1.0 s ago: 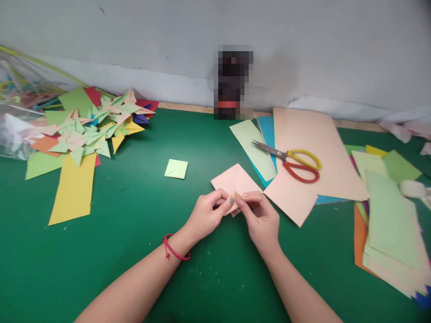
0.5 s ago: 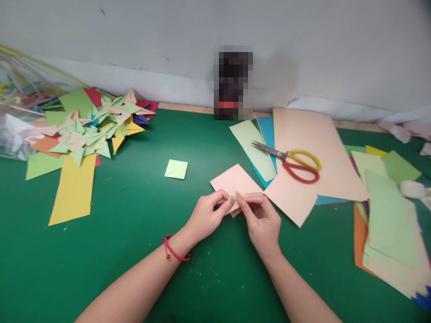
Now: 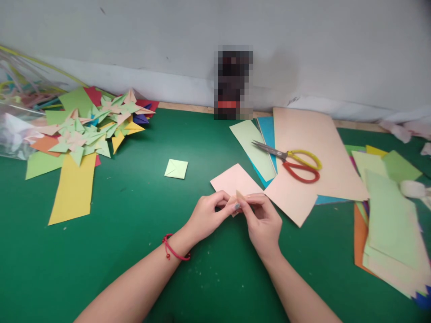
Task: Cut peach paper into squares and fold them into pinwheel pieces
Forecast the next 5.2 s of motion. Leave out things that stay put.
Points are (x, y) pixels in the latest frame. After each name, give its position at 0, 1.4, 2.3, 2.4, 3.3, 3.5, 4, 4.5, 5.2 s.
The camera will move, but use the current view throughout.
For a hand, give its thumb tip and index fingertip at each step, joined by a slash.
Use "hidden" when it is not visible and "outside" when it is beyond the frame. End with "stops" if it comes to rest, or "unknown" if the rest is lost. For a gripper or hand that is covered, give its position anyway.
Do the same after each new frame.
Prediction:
right hand: (242, 202)/(243, 201) (241, 203)/(243, 210) (239, 204)/(239, 206) (239, 205)/(238, 206) (240, 204)/(239, 208) (239, 204)/(239, 208) (242, 202)/(242, 207) stops

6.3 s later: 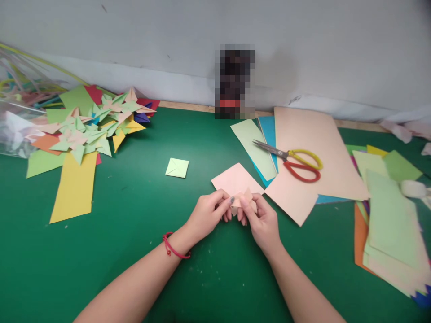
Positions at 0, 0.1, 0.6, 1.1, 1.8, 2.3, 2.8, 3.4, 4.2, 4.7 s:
left hand: (233, 200)/(232, 210) (233, 200)/(232, 210) (237, 206)/(240, 201) (233, 208)/(240, 196) (232, 200)/(238, 208) (231, 199)/(240, 195) (234, 205)/(240, 201) (233, 204)/(239, 200) (235, 202)/(237, 203) (235, 205)/(229, 219)

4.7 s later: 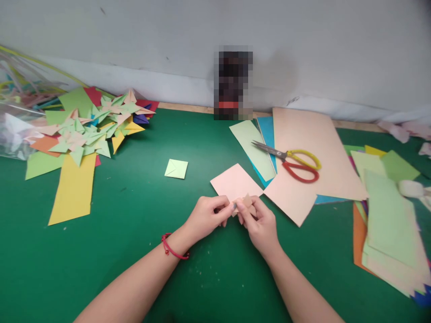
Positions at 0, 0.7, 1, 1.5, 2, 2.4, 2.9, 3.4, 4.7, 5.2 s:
left hand: (234, 206)/(228, 220) (234, 204)/(222, 220) (225, 193)/(232, 200) (232, 205)/(238, 202) (229, 201)/(238, 199) (227, 198)/(233, 189) (236, 204)/(236, 210) (235, 203)/(233, 213) (234, 207)/(238, 198) (234, 206)/(238, 205)
right hand: (239, 205)/(240, 212) (241, 203)/(242, 210) (246, 198)/(249, 208) (247, 197)/(249, 207) (247, 197)/(250, 208) (247, 197)/(250, 208) (242, 203)/(245, 213) (242, 202)/(245, 212) (246, 199)/(250, 211) (245, 199)/(249, 211)

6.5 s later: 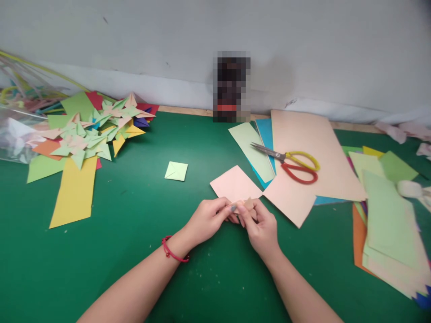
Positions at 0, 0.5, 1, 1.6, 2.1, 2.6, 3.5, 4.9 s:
left hand: (235, 208)/(238, 218) (234, 206)/(239, 212) (234, 210)/(240, 192) (231, 205)/(237, 193) (227, 199)/(235, 190) (233, 205)/(237, 212) (236, 212)/(231, 226) (236, 217)/(237, 227)
right hand: (240, 208)/(245, 219) (242, 204)/(246, 215) (245, 202)/(249, 214) (247, 201)/(251, 213) (246, 201)/(250, 213) (243, 203)/(246, 214) (239, 209)/(243, 217) (240, 209)/(246, 221)

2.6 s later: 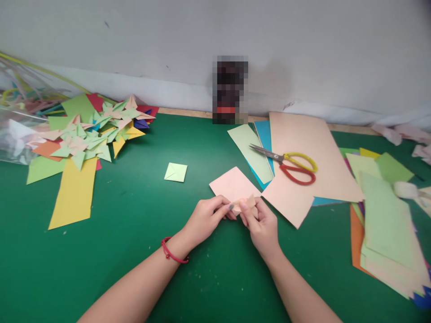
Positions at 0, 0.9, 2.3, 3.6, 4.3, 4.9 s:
left hand: (232, 206)/(236, 213) (235, 213)/(230, 227) (235, 218)/(236, 228) (234, 209)/(235, 223) (235, 215)/(235, 223) (234, 216)/(236, 224)

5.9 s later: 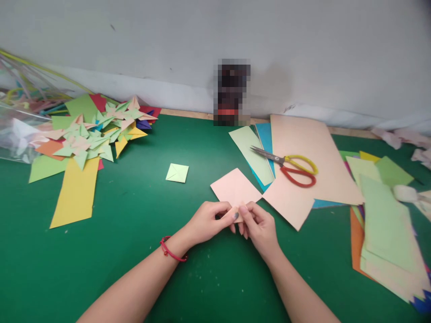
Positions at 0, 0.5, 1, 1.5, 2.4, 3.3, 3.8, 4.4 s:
folded peach paper piece: (238, 214) (238, 214) (237, 213) (237, 215) (243, 203) (247, 184) (248, 192) (232, 200)
folded light green paper square: (177, 173) (177, 173) (177, 173) (177, 173) (177, 173) (210, 186) (217, 199) (215, 206)
left hand: (238, 212)/(235, 228) (239, 216)/(233, 228) (237, 212)/(234, 225) (237, 214)/(231, 228) (193, 182)/(195, 174) (208, 182)/(207, 188) (213, 187)/(209, 204) (214, 189)/(208, 208)
right hand: (242, 208)/(242, 222) (240, 207)/(244, 225) (240, 210)/(243, 226) (241, 211)/(243, 225) (238, 207)/(241, 208) (241, 188)/(238, 183) (243, 193)/(236, 192) (227, 206)/(224, 212)

